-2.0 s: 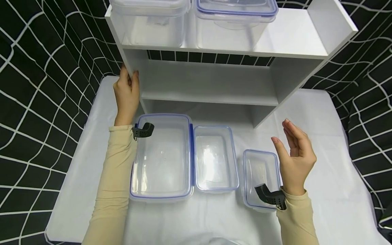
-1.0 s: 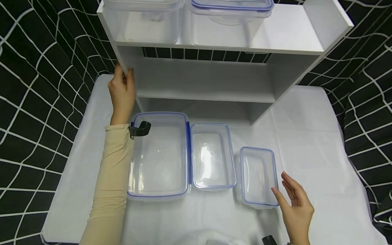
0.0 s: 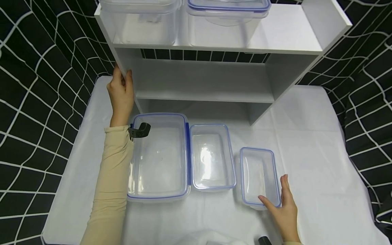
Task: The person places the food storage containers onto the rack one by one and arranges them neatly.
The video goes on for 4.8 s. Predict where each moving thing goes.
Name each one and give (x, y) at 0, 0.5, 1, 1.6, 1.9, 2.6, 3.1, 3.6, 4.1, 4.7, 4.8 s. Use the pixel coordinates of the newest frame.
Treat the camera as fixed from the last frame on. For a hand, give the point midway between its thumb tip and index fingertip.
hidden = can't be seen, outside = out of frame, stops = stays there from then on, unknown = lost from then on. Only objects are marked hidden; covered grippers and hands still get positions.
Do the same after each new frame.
small deep clear container with blue-rimmed lid: (259, 177) (256, 168) (255, 163) (255, 163) (254, 163) (254, 163) (257, 161) (265, 155) (272, 150) (281, 143) (283, 141)
right hand: (273, 180) (268, 171) (265, 170) (264, 173) (264, 173) (264, 173) (266, 172) (273, 169) (279, 166) (289, 162) (290, 161)

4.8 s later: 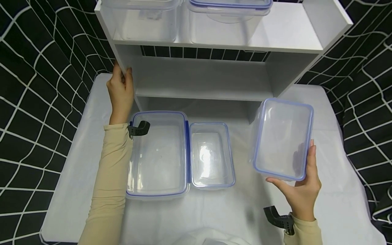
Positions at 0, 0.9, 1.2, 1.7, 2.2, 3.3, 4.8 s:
small deep clear container with blue-rimmed lid: (282, 140) (296, 120) (302, 109) (312, 94) (309, 77) (311, 44) (312, 27)
right hand: (289, 159) (298, 147) (304, 138) (309, 128) (308, 112) (316, 80) (328, 55)

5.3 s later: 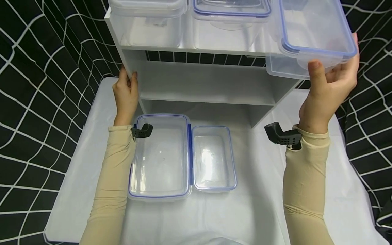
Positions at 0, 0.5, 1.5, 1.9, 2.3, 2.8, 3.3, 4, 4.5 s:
small deep clear container with blue-rimmed lid: (311, 31) (310, 29) (306, 22) (305, 22) (303, 28) stops
right hand: (328, 53) (311, 65) (306, 57) (306, 57) (307, 65) (300, 92) (288, 116) (267, 140) (257, 151)

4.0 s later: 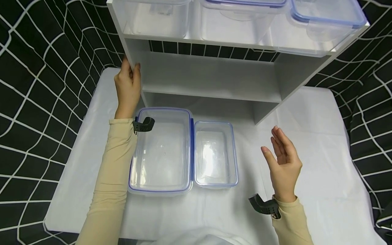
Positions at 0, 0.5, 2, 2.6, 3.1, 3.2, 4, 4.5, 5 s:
medium clear container with blue-rimmed lid: (216, 154) (216, 154) (216, 154) (215, 153) (215, 153) (215, 153) (220, 150) (227, 144) (232, 141)
right hand: (272, 138) (261, 149) (233, 170) (231, 170) (231, 169) (231, 168) (237, 167) (244, 164) (249, 163)

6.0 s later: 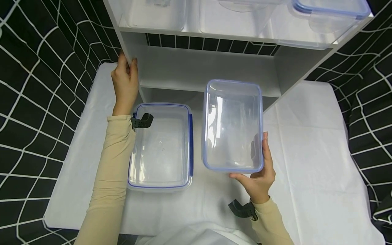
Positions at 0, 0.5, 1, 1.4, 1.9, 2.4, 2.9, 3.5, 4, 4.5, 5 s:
medium clear container with blue-rimmed lid: (233, 127) (224, 113) (220, 98) (214, 87) (211, 75) (211, 75) (207, 70) (192, 65) (188, 63) stops
right hand: (250, 154) (243, 139) (239, 124) (234, 113) (232, 97) (237, 104) (229, 99) (216, 91) (214, 94) (217, 111) (213, 136)

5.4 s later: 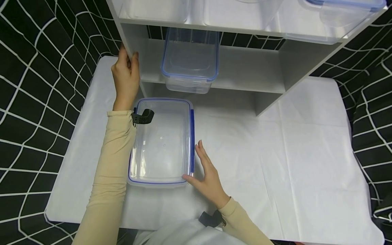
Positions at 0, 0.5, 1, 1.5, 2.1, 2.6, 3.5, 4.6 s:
large clear container with dark blue clips: (162, 142) (162, 142) (162, 141) (161, 142) (180, 146) (201, 146) (207, 147) (207, 146)
right hand: (200, 156) (195, 162) (192, 166) (193, 166) (211, 169) (228, 169) (233, 173) (230, 173)

